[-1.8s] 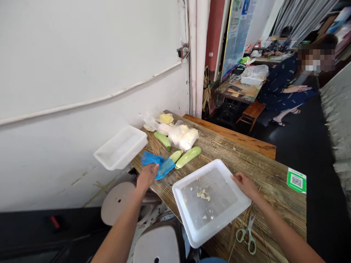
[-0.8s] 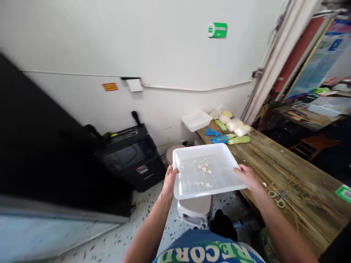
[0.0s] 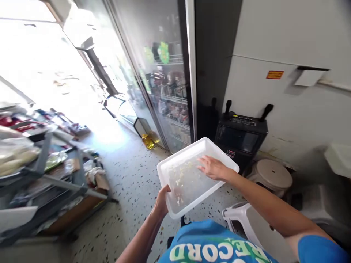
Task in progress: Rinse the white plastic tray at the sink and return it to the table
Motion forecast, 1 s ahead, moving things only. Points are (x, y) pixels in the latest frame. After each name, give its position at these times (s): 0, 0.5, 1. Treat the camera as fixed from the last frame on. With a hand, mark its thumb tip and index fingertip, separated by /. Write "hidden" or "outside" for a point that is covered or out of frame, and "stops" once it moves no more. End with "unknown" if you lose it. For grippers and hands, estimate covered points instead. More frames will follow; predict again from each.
white plastic tray: (195, 176) (172, 177) (178, 204)
left hand: (171, 189)/(177, 185) (145, 193)/(150, 188) (151, 210)/(160, 206)
right hand: (200, 166)/(199, 159) (148, 192)/(150, 190) (146, 234)/(150, 235)

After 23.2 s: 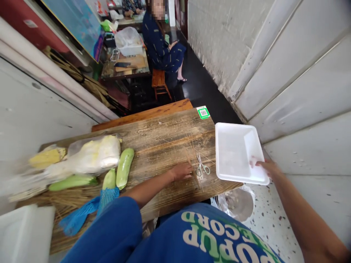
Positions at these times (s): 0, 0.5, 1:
white plastic tray: (240, 153) (246, 147) (250, 151)
left hand: (191, 175)/(192, 173) (223, 191)/(225, 193) (199, 173)/(210, 169)
right hand: (256, 165)/(254, 162) (268, 161)/(263, 154) (272, 164)/(269, 158)

